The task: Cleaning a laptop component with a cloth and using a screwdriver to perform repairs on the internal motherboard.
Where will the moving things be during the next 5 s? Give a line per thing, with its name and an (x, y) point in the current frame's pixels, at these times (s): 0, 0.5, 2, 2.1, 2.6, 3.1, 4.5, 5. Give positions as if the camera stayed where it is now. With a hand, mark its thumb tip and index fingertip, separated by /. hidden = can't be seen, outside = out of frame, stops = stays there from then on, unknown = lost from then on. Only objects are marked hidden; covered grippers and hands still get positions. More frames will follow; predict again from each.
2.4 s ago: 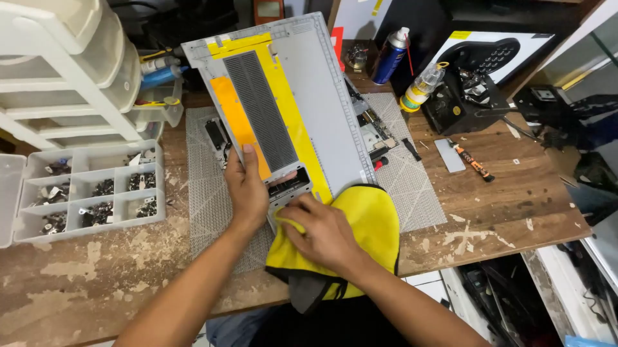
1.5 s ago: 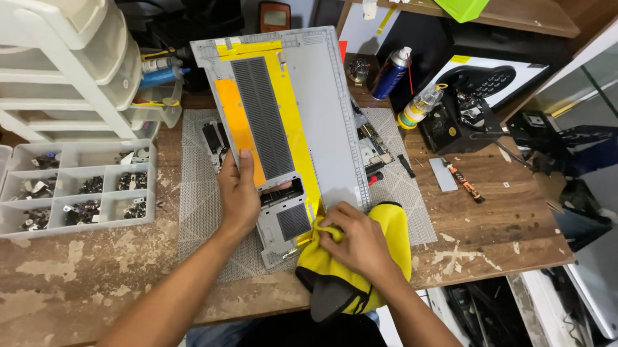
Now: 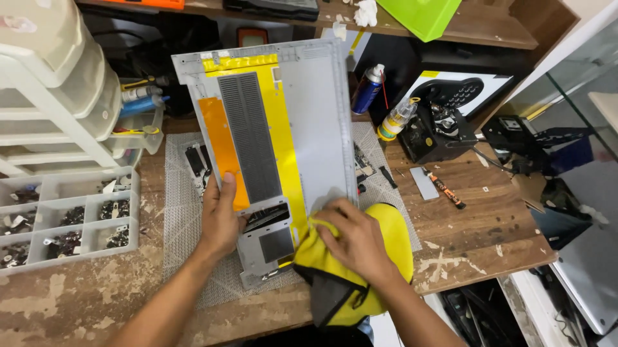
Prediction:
gray laptop bottom cover: (273, 154) (305, 169) (306, 176) (302, 174) (300, 167) (297, 168) (230, 126) (236, 128)
yellow and gray cloth: (353, 265) (338, 215) (321, 195) (323, 192) (339, 170) (341, 162) (346, 249) (348, 253)
left hand: (224, 169)/(237, 156) (254, 191)/(271, 175) (256, 202)/(265, 214) (255, 202)/(266, 215) (245, 200)/(252, 217) (237, 194)/(254, 198) (187, 173)/(204, 179) (192, 174)/(206, 167)
right hand: (320, 228)/(314, 223) (321, 141)/(321, 134) (335, 105)/(336, 99) (330, 101)/(333, 91) (373, 76)/(378, 78) (378, 64)/(381, 67) (340, 205)/(340, 200) (343, 211)/(338, 204)

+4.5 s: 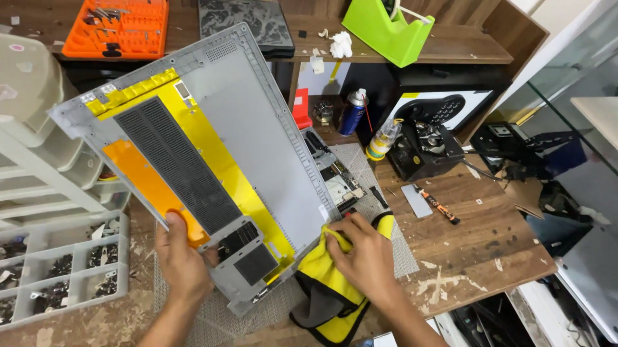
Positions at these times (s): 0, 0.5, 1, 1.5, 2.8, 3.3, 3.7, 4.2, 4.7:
gray laptop bottom cover: (214, 164) (220, 166) (231, 174) (243, 177) (291, 211) (284, 208) (274, 197) (275, 203) (268, 197)
yellow and gray cloth: (338, 280) (339, 285) (339, 293) (331, 291) (313, 233) (315, 220) (312, 251) (311, 241) (317, 261)
left hand: (172, 215)/(191, 219) (177, 216)/(192, 207) (182, 215)/(202, 209) (197, 218)/(213, 214) (233, 231)/(257, 223) (231, 232)/(251, 228) (225, 228)/(249, 215) (225, 231)/(244, 236) (220, 226)/(238, 215)
right hand: (329, 234)/(329, 228) (332, 241)/(326, 233) (333, 265)/(333, 254) (312, 244)/(306, 241) (324, 136)/(322, 129) (349, 130)/(352, 129) (324, 171)/(325, 165) (329, 158)/(327, 152) (334, 181)/(331, 172)

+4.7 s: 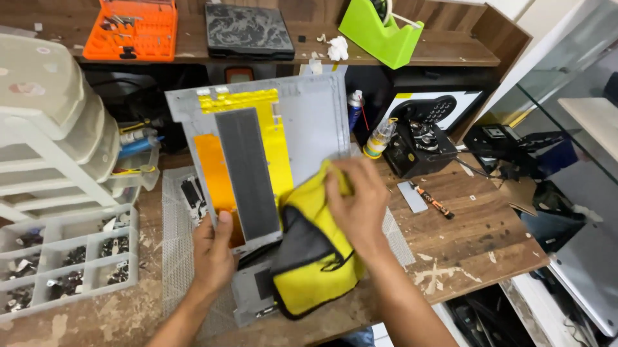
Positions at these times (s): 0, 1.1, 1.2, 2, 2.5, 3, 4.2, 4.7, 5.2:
gray laptop bottom cover: (270, 188) (241, 172) (241, 171) (223, 163) (218, 158) (286, 200) (277, 192) (244, 171) (235, 167)
yellow and gray cloth: (317, 246) (320, 277) (323, 278) (326, 284) (328, 282) (316, 216) (305, 270) (318, 289) (325, 284)
left hand: (226, 214)/(242, 205) (198, 209)/(219, 214) (198, 207)/(220, 212) (182, 208)/(204, 210) (183, 208)/(206, 208) (238, 221)/(259, 210) (223, 216)/(244, 220) (201, 214)/(224, 215) (191, 210)/(212, 214)
right hand: (331, 171)/(329, 163) (331, 219)/(333, 214) (331, 212)/(332, 207) (333, 232)/(334, 227) (326, 226)/(326, 223) (324, 133)/(327, 130) (305, 195)/(308, 194) (305, 231)/(308, 231) (331, 217)/(333, 219)

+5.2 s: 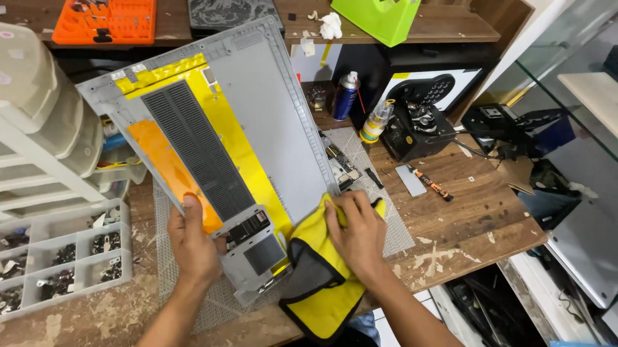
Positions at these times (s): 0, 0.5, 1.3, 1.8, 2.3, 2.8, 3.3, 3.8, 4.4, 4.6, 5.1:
gray laptop bottom cover: (227, 154) (291, 195) (279, 188) (273, 184) (282, 187) (285, 190) (281, 195) (280, 193) (269, 179) (254, 179) (216, 160)
yellow and gray cloth: (325, 270) (315, 207) (311, 199) (306, 217) (300, 201) (307, 202) (321, 197) (322, 185) (313, 207) (311, 234) (319, 259)
left hand: (183, 200)/(205, 204) (241, 215)/(253, 230) (230, 211)/(250, 215) (226, 208)/(243, 213) (231, 215)/(252, 218) (233, 212)/(253, 199) (229, 212)/(249, 195) (229, 211)/(247, 194) (218, 205)/(240, 202) (207, 202)/(227, 201) (179, 201)/(198, 191)
right hand: (329, 202)/(331, 204) (326, 119)/(331, 123) (331, 115)/(336, 114) (302, 137)/(302, 134) (292, 110)/(293, 112) (315, 113)/(319, 112) (297, 119)/(290, 109) (326, 86)/(327, 85) (320, 118)/(325, 118) (313, 157)/(317, 156) (322, 211)/(321, 208)

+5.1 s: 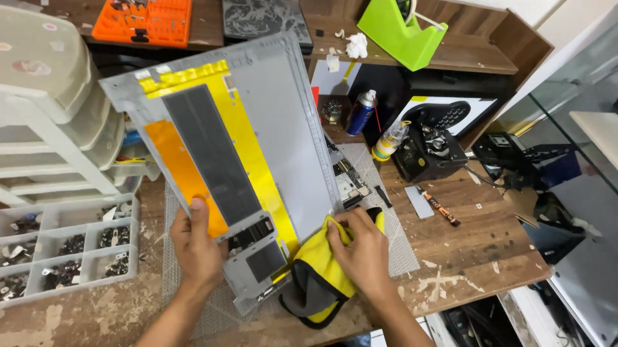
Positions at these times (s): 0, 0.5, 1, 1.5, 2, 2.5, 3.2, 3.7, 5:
gray laptop bottom cover: (235, 164) (239, 163) (292, 200) (301, 208) (307, 212) (296, 205) (306, 213) (305, 210) (296, 208)
yellow and gray cloth: (326, 272) (325, 273) (319, 234) (322, 236) (309, 221) (302, 264) (316, 274) stops
left hand: (195, 202)/(213, 193) (201, 200)/(221, 206) (243, 214)/(262, 210) (251, 218)/(269, 210) (251, 219)/(266, 198) (235, 224)/(251, 214) (254, 265)/(272, 217) (231, 225)/(266, 190) (234, 208)/(245, 185)
right hand: (332, 224)/(332, 221) (317, 237)/(312, 231) (329, 141)/(331, 135) (311, 145)/(314, 140) (265, 132)/(272, 127) (239, 202)/(238, 200) (257, 227)/(254, 225) (255, 232)/(251, 235) (260, 254)/(250, 256)

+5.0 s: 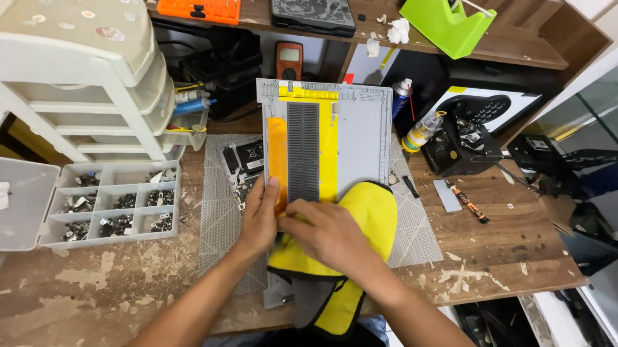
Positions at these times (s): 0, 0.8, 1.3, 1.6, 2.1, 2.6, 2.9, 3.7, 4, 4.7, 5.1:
gray laptop bottom cover: (325, 188) (298, 168) (294, 157) (289, 151) (284, 151) (258, 102) (313, 145) (508, 243) (521, 258) (507, 250) (504, 243)
yellow and gray cloth: (338, 254) (338, 275) (322, 281) (335, 284) (343, 274) (376, 254) stops
orange and black screwdriver: (466, 202) (466, 202) (466, 202) (466, 202) (466, 202) (466, 202) (466, 202) hidden hidden (495, 181) (464, 187)
left hand: (269, 182)/(279, 164) (244, 170)/(252, 155) (243, 168)/(253, 153) (241, 165)/(253, 150) (229, 161)/(249, 147) (181, 137)/(207, 126) (240, 137)/(254, 135) (475, 217)/(474, 207) (469, 202)/(488, 200) (490, 183)/(493, 183) (443, 193)/(458, 187)
right hand: (291, 226)/(281, 228) (316, 241)/(316, 237) (273, 258)/(270, 257) (296, 272)/(295, 269) (321, 246)/(319, 244) (375, 204)/(378, 200) (413, 184)/(387, 180) (557, 283)/(541, 274) (576, 304)/(555, 295) (561, 290)/(546, 284) (547, 269)/(562, 275)

